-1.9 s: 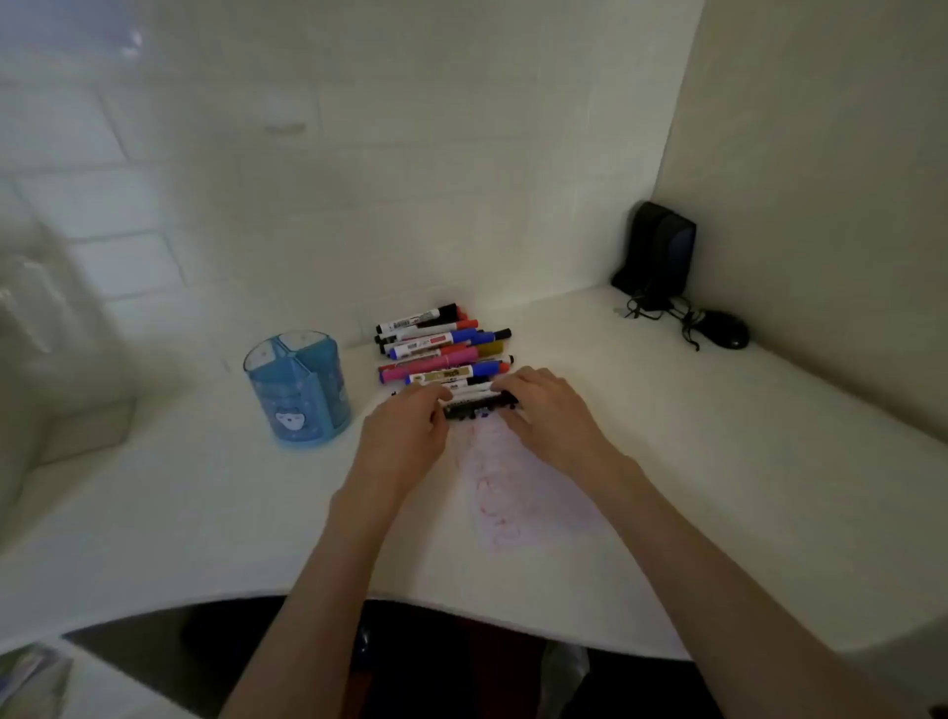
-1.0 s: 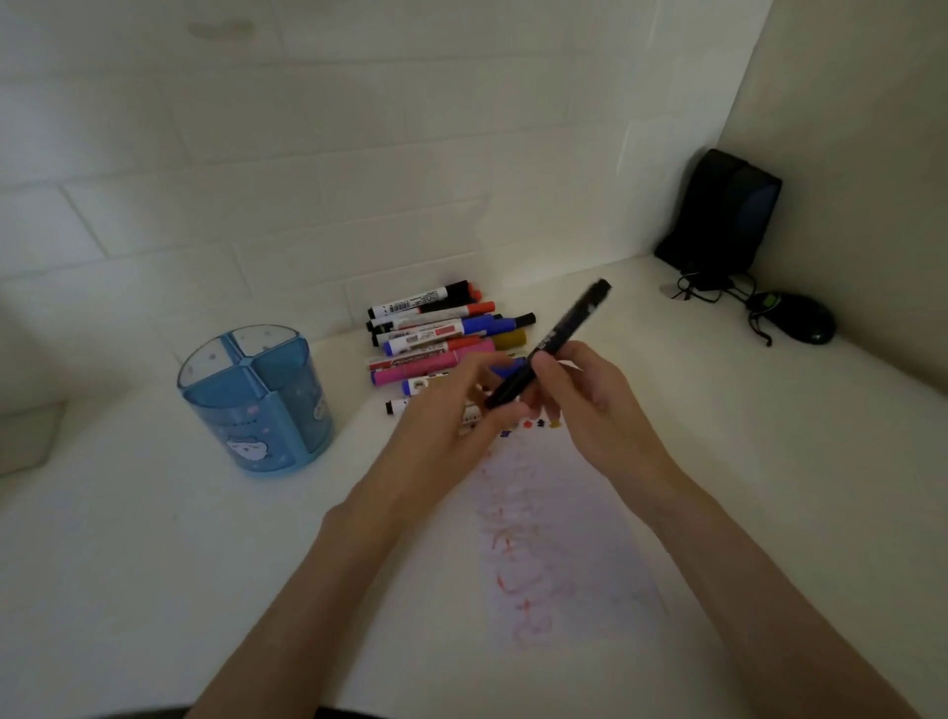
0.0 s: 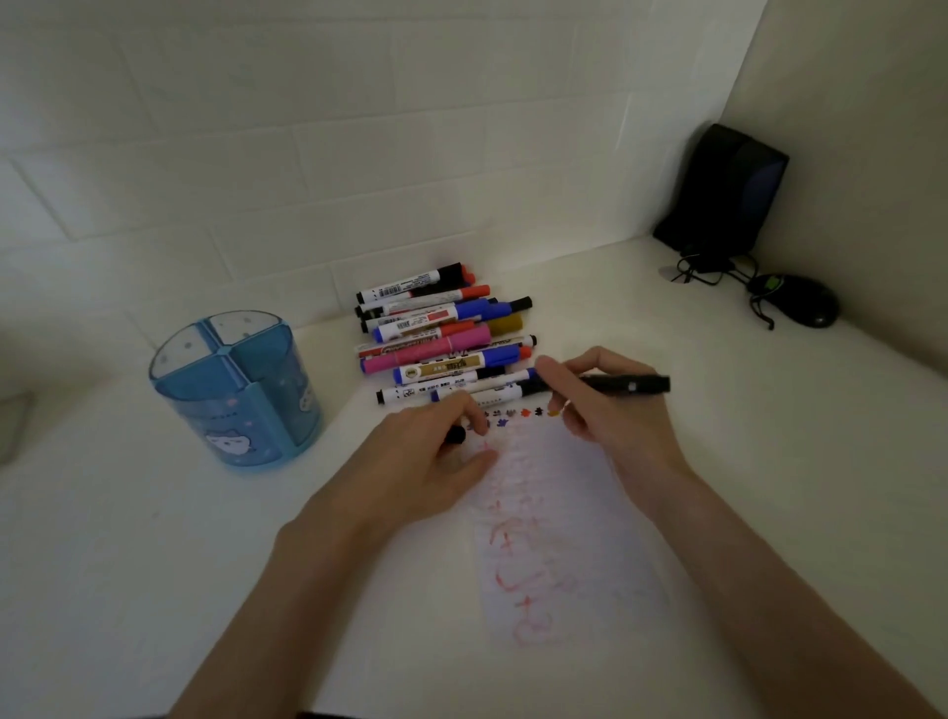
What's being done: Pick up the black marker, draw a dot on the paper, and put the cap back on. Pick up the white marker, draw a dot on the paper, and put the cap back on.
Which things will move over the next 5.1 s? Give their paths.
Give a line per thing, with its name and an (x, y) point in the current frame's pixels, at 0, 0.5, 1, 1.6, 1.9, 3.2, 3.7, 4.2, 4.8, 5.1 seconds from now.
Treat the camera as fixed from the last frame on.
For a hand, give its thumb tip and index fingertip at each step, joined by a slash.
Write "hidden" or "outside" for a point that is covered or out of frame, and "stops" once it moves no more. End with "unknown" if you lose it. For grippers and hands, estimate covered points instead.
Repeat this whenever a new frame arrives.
all-black marker: (600, 384) (588, 381) (589, 382) (584, 387) (584, 388) (573, 377) (541, 393) (562, 343) (657, 362) (638, 381)
slim white marker with black cap: (492, 397) (492, 397) (492, 397) (492, 397) (492, 397) hidden hidden hidden (486, 400) (504, 370)
left hand: (496, 454)/(490, 432) (515, 474)/(505, 429) (515, 471)/(511, 427) (513, 474)/(517, 436) (512, 473)/(518, 435) (480, 424)/(488, 397) (478, 413)/(482, 396) (524, 421)/(507, 358) (465, 411)/(453, 392) (477, 386)/(471, 374)
right hand: (543, 359)/(550, 375) (529, 376)/(546, 387) (531, 378)/(550, 394) (535, 397)/(562, 409) (534, 399)/(559, 409) (544, 354)/(526, 376) (518, 379)/(514, 388) (548, 356)/(529, 349) (657, 365)/(678, 351) (615, 358)/(615, 319)

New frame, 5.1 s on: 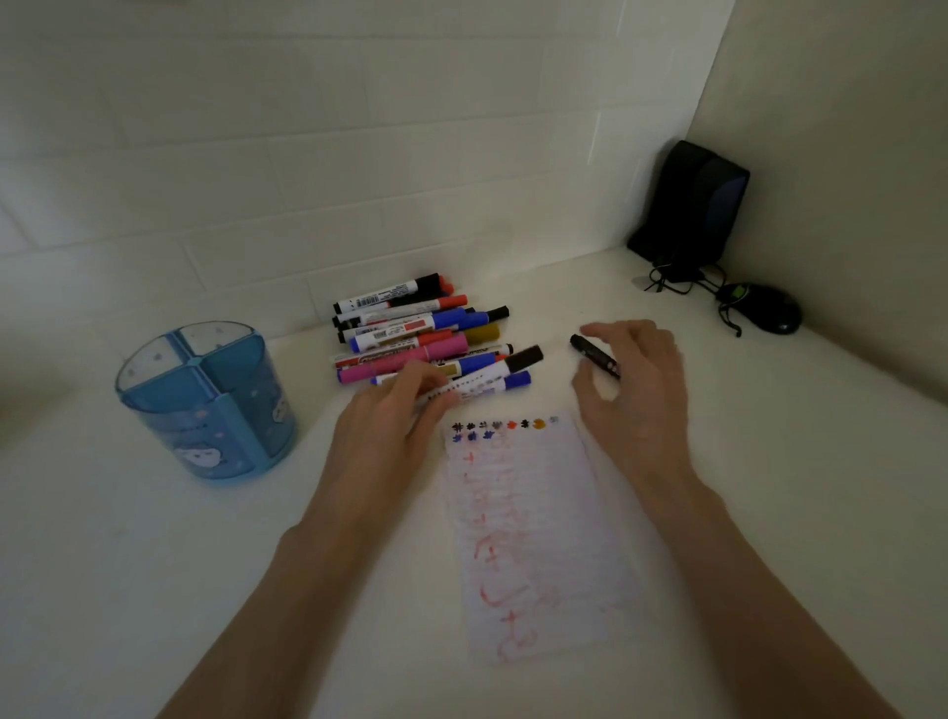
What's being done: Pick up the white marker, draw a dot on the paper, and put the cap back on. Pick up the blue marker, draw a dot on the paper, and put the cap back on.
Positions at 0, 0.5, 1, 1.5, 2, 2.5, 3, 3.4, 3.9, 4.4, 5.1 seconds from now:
slim white marker with black cap: (478, 378) (533, 361) (549, 364) (579, 386) (563, 393) (561, 396) (565, 395) (567, 387) (517, 397) (515, 401) (604, 377)
left hand: (452, 394)/(446, 382) (494, 425)/(482, 366) (470, 419)/(468, 428) (500, 471)/(488, 440) (506, 485)/(495, 439) (506, 484)/(493, 438) (506, 486)/(493, 437) (470, 422)/(466, 401) (466, 418)/(465, 400) (470, 424)/(474, 410) (420, 420)/(409, 399)
right hand: (588, 365)/(587, 327) (512, 370)/(518, 372) (538, 346)/(523, 382) (526, 380)/(542, 389) (517, 398)/(542, 416) (514, 404)/(543, 422) (519, 401)/(543, 417) (517, 378)/(537, 396) (524, 351)/(488, 393) (533, 372)/(511, 420) (608, 387)/(619, 372)

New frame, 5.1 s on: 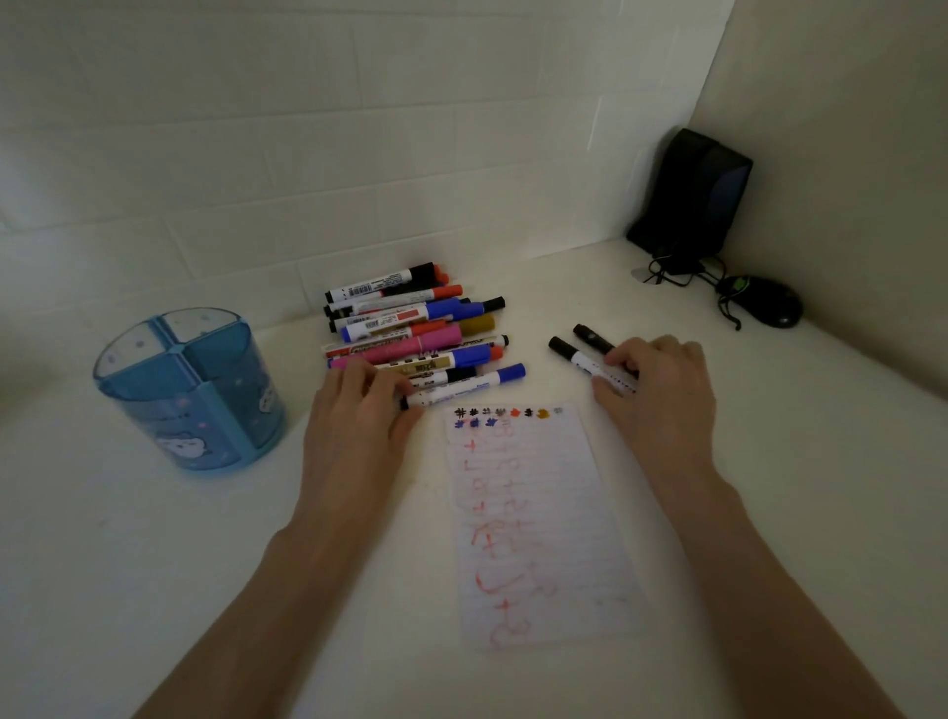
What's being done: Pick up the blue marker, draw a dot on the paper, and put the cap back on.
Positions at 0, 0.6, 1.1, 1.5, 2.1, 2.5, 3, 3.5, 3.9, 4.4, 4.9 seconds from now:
slim whiteboard marker with blue cap: (464, 387) (547, 356) (528, 375) (527, 377) (582, 371) (571, 380) (571, 381) (571, 383) (588, 368) (523, 388) (516, 398)
left hand: (412, 411)/(401, 390) (467, 400)/(461, 344) (479, 410)/(469, 432) (489, 411)/(479, 455) (478, 441)/(491, 431) (505, 485)/(507, 437) (506, 486)/(506, 435) (507, 490)/(507, 437) (456, 428)/(472, 387) (451, 408)/(465, 387) (443, 404)/(463, 392)
right hand: (605, 380)/(616, 364) (514, 363)/(517, 360) (497, 360)/(491, 394) (501, 362)/(494, 389) (526, 363)/(546, 374) (524, 389)/(548, 407) (522, 389)/(549, 408) (521, 391)/(550, 410) (530, 354)/(549, 379) (515, 343)/(489, 381) (543, 371)/(508, 426)

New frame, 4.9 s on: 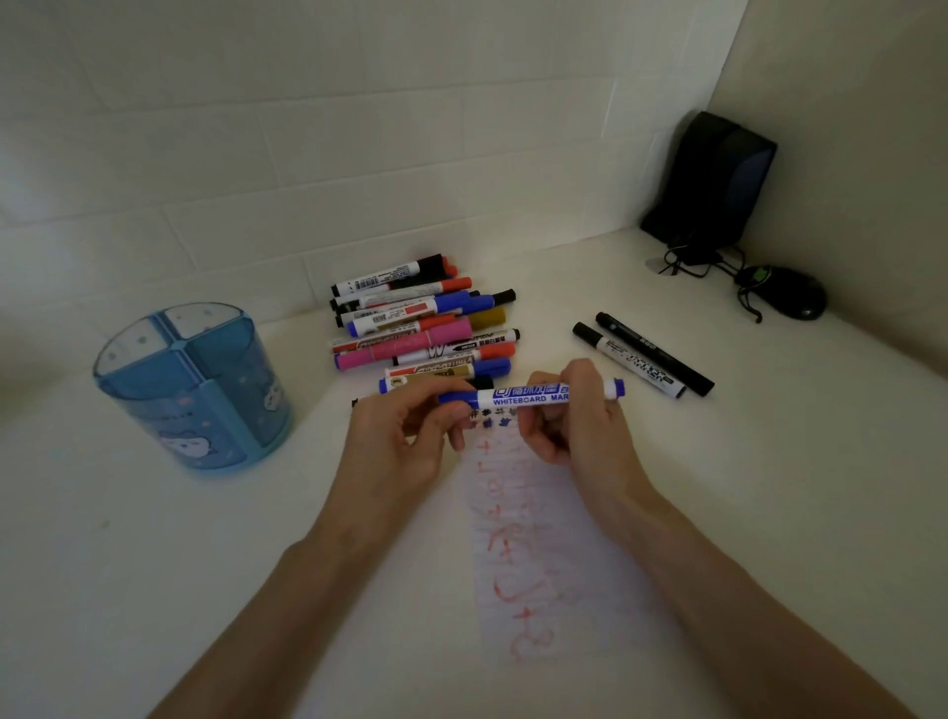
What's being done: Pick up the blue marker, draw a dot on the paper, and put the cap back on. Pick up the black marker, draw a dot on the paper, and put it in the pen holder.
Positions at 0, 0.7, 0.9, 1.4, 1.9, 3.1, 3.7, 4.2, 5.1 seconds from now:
slim whiteboard marker with blue cap: (532, 396) (608, 363) (621, 366) (635, 373) stops
thick white marker with black cap: (427, 394) (436, 391) (434, 395) (552, 357) (637, 323) (593, 378) (590, 379) (606, 365) (520, 396)
left hand: (454, 402)/(475, 389) (412, 403)/(408, 378) (417, 404)/(409, 383) (503, 414)/(482, 350) (469, 415)/(471, 434) (524, 488)/(504, 443) (524, 491)/(504, 441) (473, 412)/(490, 386) (464, 398)/(474, 379)
right hand: (559, 367)/(523, 425) (610, 373)/(608, 360) (633, 378)/(634, 351) (516, 363)/(519, 358) (592, 316)/(581, 344) (541, 387)/(570, 406) (538, 387)/(565, 405) (535, 347)/(562, 373) (531, 370)/(530, 386)

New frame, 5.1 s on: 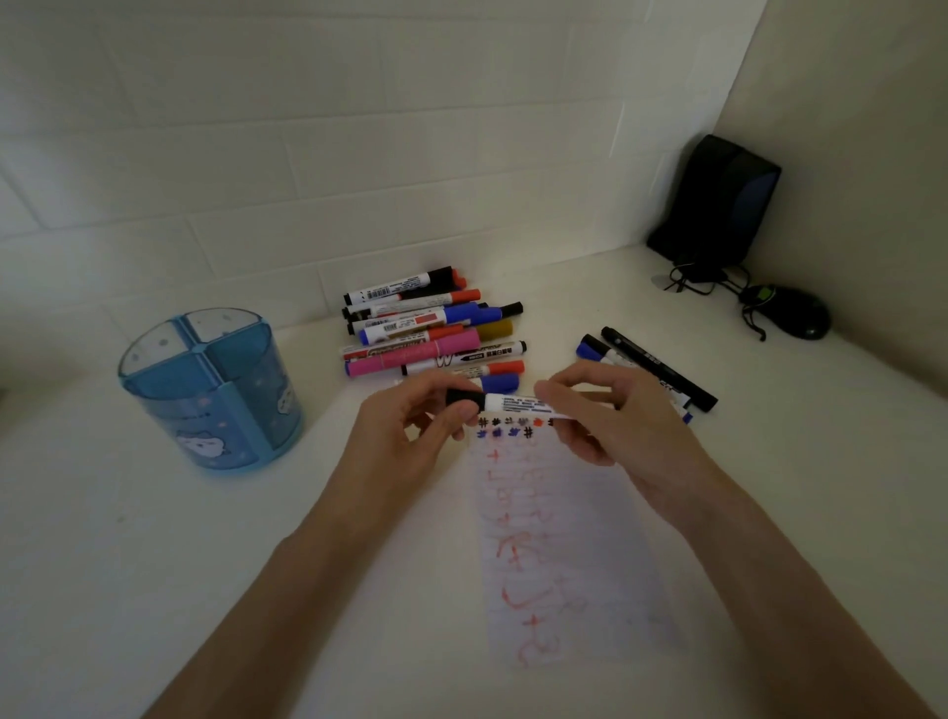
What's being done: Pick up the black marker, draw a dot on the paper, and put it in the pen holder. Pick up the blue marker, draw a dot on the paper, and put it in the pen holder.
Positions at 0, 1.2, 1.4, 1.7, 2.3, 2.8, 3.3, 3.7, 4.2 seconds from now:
thick white marker with black cap: (526, 406) (471, 374) (366, 317) (161, 267) (201, 315) (218, 339) stops
blue-capped marker with gold label: (474, 384) (474, 384) (474, 384) (474, 384) (474, 384) (474, 384) (460, 387) (524, 367) (566, 364)
left hand: (471, 407)/(481, 389) (454, 371)/(446, 347) (352, 300)/(304, 237) (132, 231)/(59, 174) (193, 300)/(158, 249) (200, 314)/(170, 262) (448, 387)/(444, 365) (511, 396)/(497, 348) (507, 396)/(522, 410)
right hand: (537, 381)/(535, 397) (507, 356)/(482, 370) (536, 345)/(507, 355) (527, 360)/(490, 372) (499, 377)/(485, 379) (512, 375)/(498, 370) (534, 392)/(526, 364) (518, 381)/(524, 374) (532, 357)/(525, 374)

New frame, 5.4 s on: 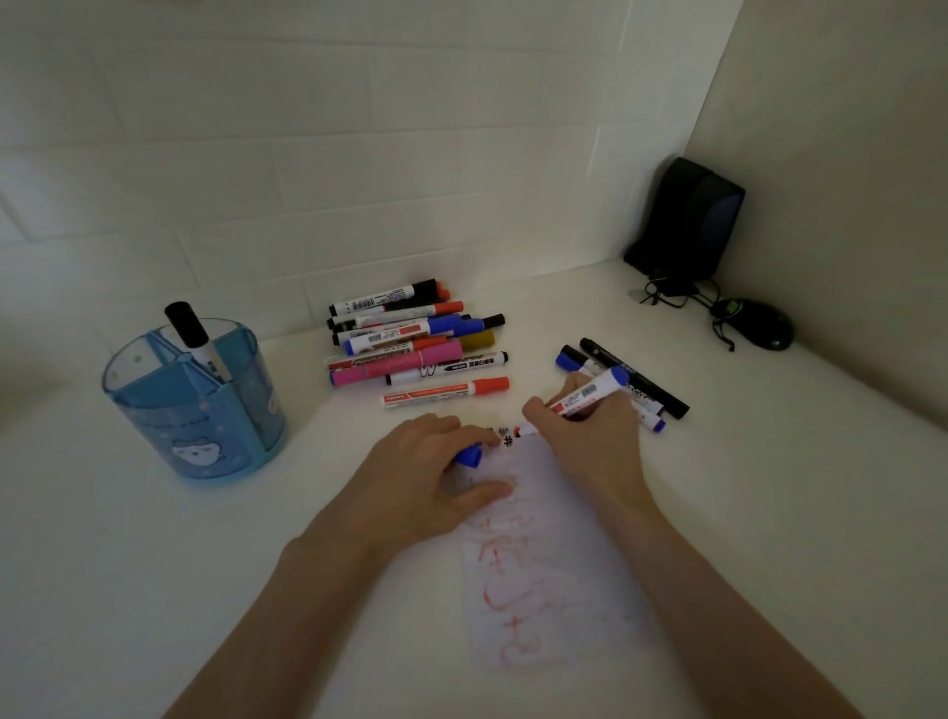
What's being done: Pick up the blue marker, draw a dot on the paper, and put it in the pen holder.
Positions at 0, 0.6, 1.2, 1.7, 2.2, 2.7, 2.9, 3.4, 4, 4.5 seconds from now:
blue-capped marker with gold label: (576, 400) (576, 399) (576, 397) (577, 383) (519, 412) (504, 425) (503, 425) (364, 328) (190, 323) (220, 344)
left hand: (512, 483)/(501, 428) (510, 484)/(498, 425) (512, 485)/(500, 424) (466, 418)/(475, 401) (463, 426)/(473, 401) (452, 425)/(468, 409) (454, 427)/(468, 409) (333, 307)/(342, 277) (189, 299)/(151, 253) (215, 350)/(203, 299)
right hand: (532, 404)/(555, 419) (532, 405)/(561, 421) (532, 406)/(561, 421) (531, 365)/(530, 378) (503, 408)/(503, 399) (505, 414)/(494, 422) (503, 414)/(494, 425) (506, 386)/(489, 376) (475, 407)/(466, 393) (483, 402)/(472, 385)

